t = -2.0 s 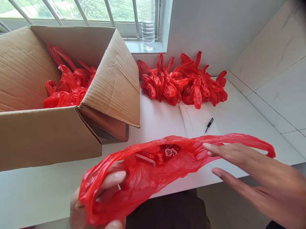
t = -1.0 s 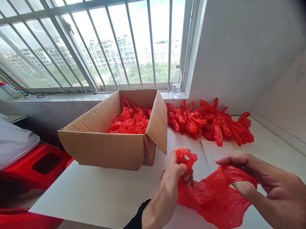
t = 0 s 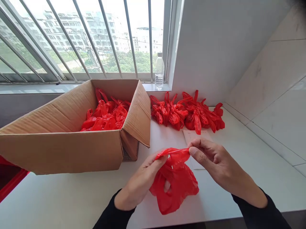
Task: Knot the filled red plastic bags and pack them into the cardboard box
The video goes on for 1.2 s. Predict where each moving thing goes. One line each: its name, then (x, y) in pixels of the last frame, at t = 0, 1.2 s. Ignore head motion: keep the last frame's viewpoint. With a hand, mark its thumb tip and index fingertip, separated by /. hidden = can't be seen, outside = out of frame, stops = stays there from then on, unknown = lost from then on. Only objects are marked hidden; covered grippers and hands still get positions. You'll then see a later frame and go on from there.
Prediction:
filled red plastic bag: (174, 181) (167, 181)
left hand: (169, 153)/(181, 162) (175, 173)/(170, 164)
right hand: (188, 148)/(188, 157) (172, 176)/(168, 157)

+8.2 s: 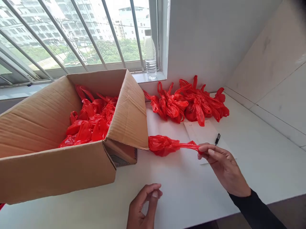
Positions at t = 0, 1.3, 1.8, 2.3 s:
filled red plastic bag: (164, 145) (179, 177) (172, 181) (170, 184)
left hand: (157, 190)/(160, 185) (171, 184)/(172, 171) (163, 184)/(163, 170) (156, 184)/(154, 168)
right hand: (209, 150)/(200, 148) (190, 177)/(188, 175) (187, 182)/(184, 175) (191, 174)/(190, 169)

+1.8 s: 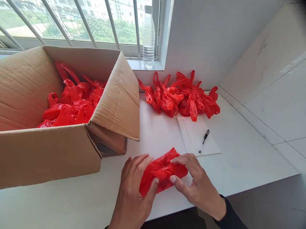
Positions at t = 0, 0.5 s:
left hand: (150, 176)/(151, 162) (143, 176)/(142, 160)
right hand: (175, 174)/(173, 167) (180, 167)/(179, 162)

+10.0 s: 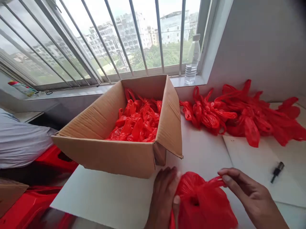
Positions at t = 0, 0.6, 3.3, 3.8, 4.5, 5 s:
filled red plastic bag: (203, 202) (199, 212) hidden (129, 101) stops
filled red plastic bag: (189, 113) (189, 113) (189, 113) (189, 113) (206, 167) (216, 195)
left hand: (174, 195)/(178, 174) (194, 215)/(208, 191) (203, 87)/(205, 81) (203, 127)/(199, 121) (215, 205)/(228, 198) (198, 192)/(196, 183)
right hand: (227, 180)/(223, 175) (220, 195)/(214, 185) unknown

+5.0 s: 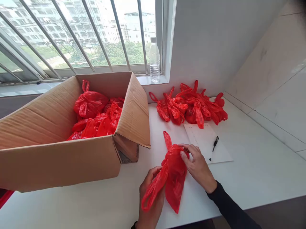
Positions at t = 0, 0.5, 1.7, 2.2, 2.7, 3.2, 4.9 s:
filled red plastic bag: (175, 173) (172, 168) (179, 177) (175, 176) (176, 185) (186, 203) (185, 208)
left hand: (164, 177)/(163, 170) (152, 176)/(153, 167) (166, 181)/(171, 173) (148, 178)/(149, 172) (148, 179)/(145, 193) (154, 180)/(149, 168) (139, 188)/(142, 172)
right hand: (183, 151)/(179, 145) (200, 173)/(198, 166) (189, 180)/(187, 175) (207, 170)/(205, 167) (205, 190)/(207, 196) (254, 190)/(207, 189) outside/(243, 220)

